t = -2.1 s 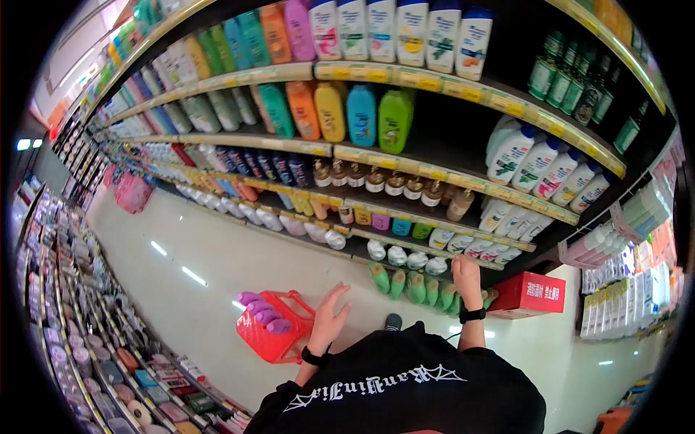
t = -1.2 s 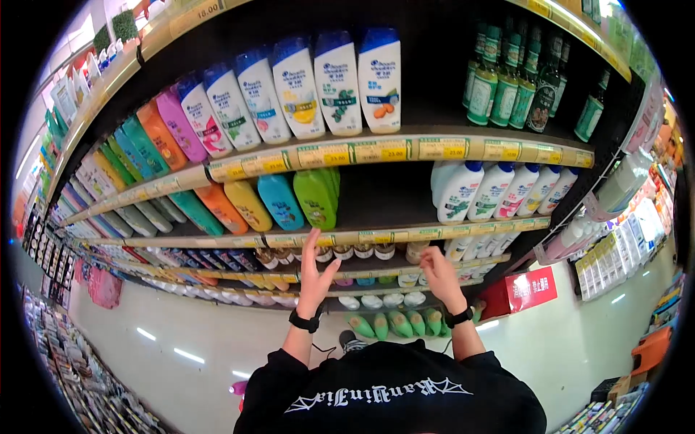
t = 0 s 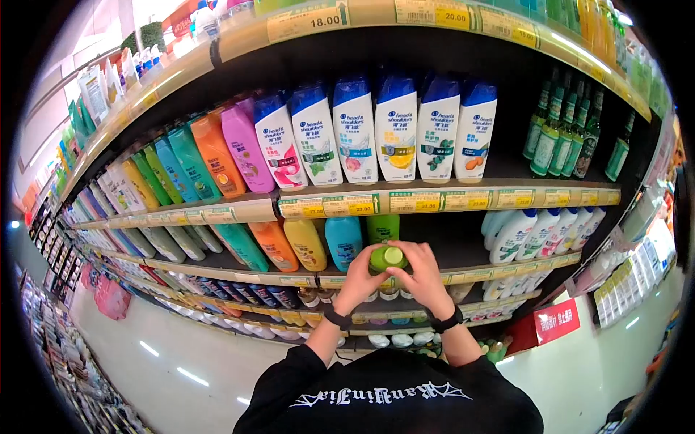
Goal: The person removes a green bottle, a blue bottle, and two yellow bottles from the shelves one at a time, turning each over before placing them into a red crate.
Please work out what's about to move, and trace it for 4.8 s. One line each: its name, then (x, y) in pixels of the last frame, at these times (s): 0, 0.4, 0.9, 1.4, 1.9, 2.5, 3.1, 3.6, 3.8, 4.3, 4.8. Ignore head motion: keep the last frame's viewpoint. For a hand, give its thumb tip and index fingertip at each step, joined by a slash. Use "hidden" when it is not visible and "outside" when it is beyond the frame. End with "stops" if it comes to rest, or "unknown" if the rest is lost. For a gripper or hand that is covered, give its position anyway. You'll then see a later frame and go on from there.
green shampoo bottle: (388, 258) (416, 298) (423, 368) outside outside outside outside outside outside (257, 433) outside
left hand: (390, 272)/(383, 243) (419, 307)/(419, 280) (430, 383)/(416, 367) outside outside outside outside outside outside outside/(251, 431) outside/(230, 428)
right hand: (390, 270)/(393, 244) (432, 326)/(431, 293) (451, 396)/(442, 377) outside unknown

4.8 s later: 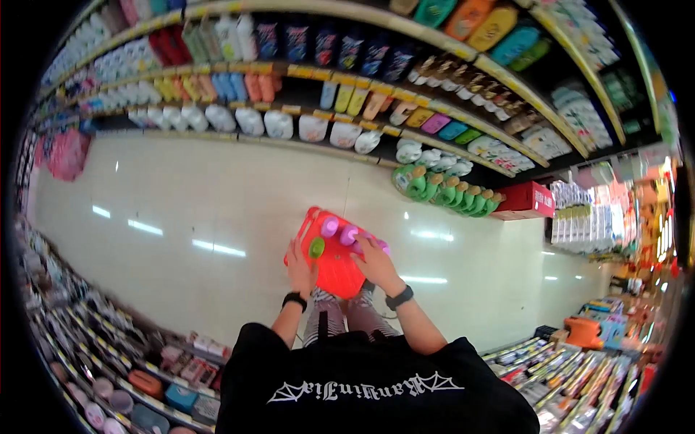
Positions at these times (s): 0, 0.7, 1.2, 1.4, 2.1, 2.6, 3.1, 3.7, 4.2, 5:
green shampoo bottle: (529, 56) (529, 56) (529, 56) (529, 56) (529, 56) (529, 56) (529, 56) (529, 56) (531, 57) (564, 111)
left hand: (314, 263)/(296, 240) (448, 339)/(448, 324) (501, 328)/(511, 305) (510, 321)/(518, 302) (533, 246)/(536, 227) (529, 202)/(527, 183) (540, 155)/(535, 139) (551, 78)/(542, 51) (542, 67)/(533, 43) (566, 116)/(571, 105)
right hand: (353, 255)/(357, 234) (518, 300)/(524, 291) (533, 337)/(534, 335) (544, 331)/(537, 337) (574, 261)/(572, 260) (573, 200)/(575, 194) (571, 161)/(569, 159) (565, 88)/(556, 77) (538, 62)/(533, 57) (570, 122)/(572, 104)

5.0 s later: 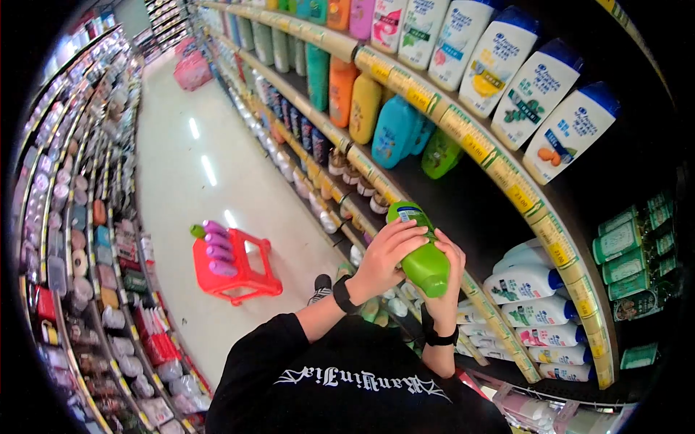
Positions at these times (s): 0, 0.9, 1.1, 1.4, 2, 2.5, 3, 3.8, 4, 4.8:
green shampoo bottle: (419, 252) (228, 347) (191, 372) (161, 388) (139, 358) (126, 301) (149, 271) (198, 248) (203, 248) (205, 245)
left hand: (418, 262)/(424, 239) (241, 359)/(221, 340) (203, 381)/(185, 363) (171, 397)/(154, 383) (145, 367)/(133, 353) (129, 308)/(123, 295) (148, 279)/(146, 263) (188, 259)/(188, 240) (193, 259)/(194, 242) (147, 264)/(154, 246)
right hand: (406, 272)/(435, 242) (221, 357)/(201, 334) (181, 382)/(160, 363) (149, 397)/(138, 384) (122, 360)/(114, 349) (112, 302)/(106, 290) (133, 271)/(133, 260) (189, 253)/(191, 245) (194, 250)/(195, 241) (167, 275)/(171, 269)

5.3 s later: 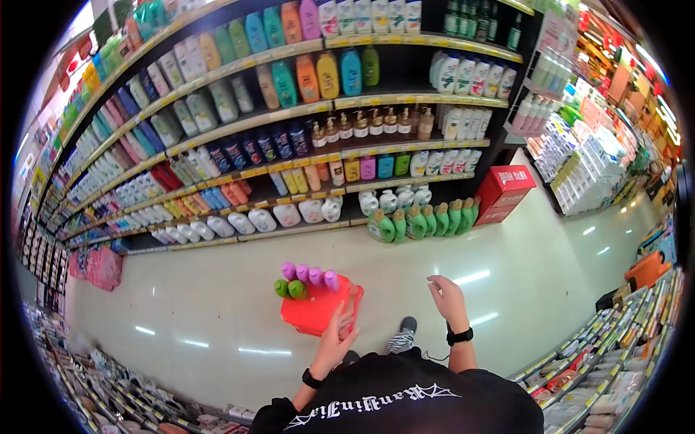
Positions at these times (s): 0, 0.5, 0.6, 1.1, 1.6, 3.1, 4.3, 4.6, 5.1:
green shampoo bottle: (371, 66) (371, 66) (371, 66) (371, 66) (371, 66) (376, 69) (382, 75) (391, 71) (405, 136)
left hand: (358, 331)/(341, 302) (468, 270)/(458, 240) (481, 259)/(472, 230) (480, 220)/(468, 192) (425, 166)/(412, 145) (373, 54)/(369, 51) (383, 77)/(379, 67) (394, 71)/(390, 60) (417, 127)/(403, 129)
right hand: (430, 286)/(430, 280) (530, 263)/(530, 259) (541, 265)/(541, 262) (534, 240)/(533, 236) (490, 168)/(490, 164) (387, 50)/(383, 54) (384, 71)/(383, 60) (400, 68)/(395, 55) (415, 117)/(403, 113)

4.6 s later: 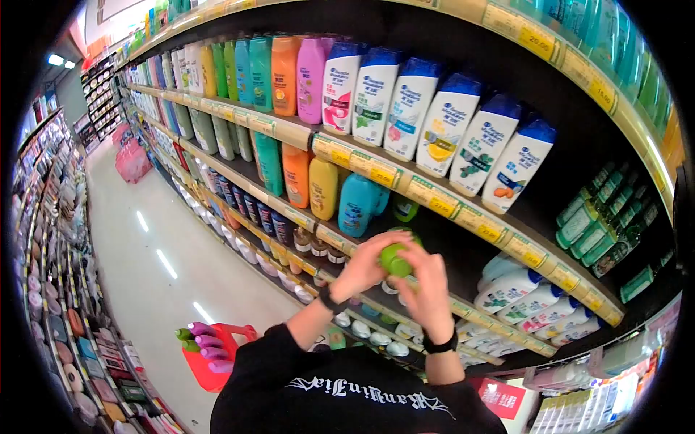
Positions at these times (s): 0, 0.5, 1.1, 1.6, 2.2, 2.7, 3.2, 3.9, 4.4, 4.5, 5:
green shampoo bottle: (396, 258) (323, 367) outside outside outside (119, 403) (108, 372) (121, 374) (180, 367) (189, 366) (199, 359)
left hand: (399, 263)/(407, 239) (336, 378)/(322, 361) outside outside outside (122, 407)/(115, 401) (110, 380)/(103, 366) (121, 382)/(116, 365) (178, 373)/(176, 359) (186, 373)/(182, 355) (194, 370)/(191, 357)
right hand: (394, 279)/(401, 251) (326, 378)/(315, 360) outside outside outside (101, 407)/(96, 395) (89, 372)/(86, 360) (101, 372)/(98, 359) (168, 368)/(167, 357) (180, 369)/(178, 359) (192, 361)/(190, 352)

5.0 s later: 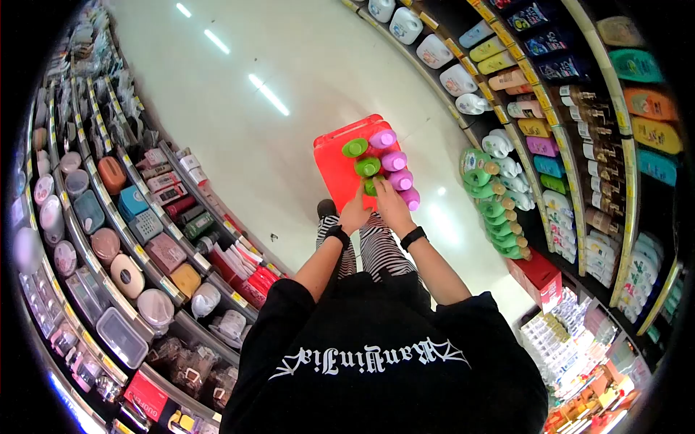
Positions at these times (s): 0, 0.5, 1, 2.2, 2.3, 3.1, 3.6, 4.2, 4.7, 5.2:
green shampoo bottle: (663, 181) (663, 181) (663, 181) (663, 181) (663, 181) (663, 181) (663, 181) (663, 181) (651, 177) (661, 203)
left hand: (371, 209)/(360, 183) (340, 269)/(342, 240) (311, 327)/(318, 305) (465, 399)/(458, 394) (468, 393)/(462, 389) (556, 335)/(574, 322) (597, 272)/(600, 256) (671, 216)/(667, 196) (668, 181)/(666, 169) (657, 216)/(663, 200)
right hand: (380, 199)/(377, 183) (390, 254)/(398, 240) (401, 336)/(411, 337) (466, 406)/(467, 405) (469, 402)/(465, 401) (543, 349)/(545, 348) (598, 290)/(601, 286) (669, 218)/(666, 201) (670, 189)/(668, 179) (667, 221)/(667, 208)

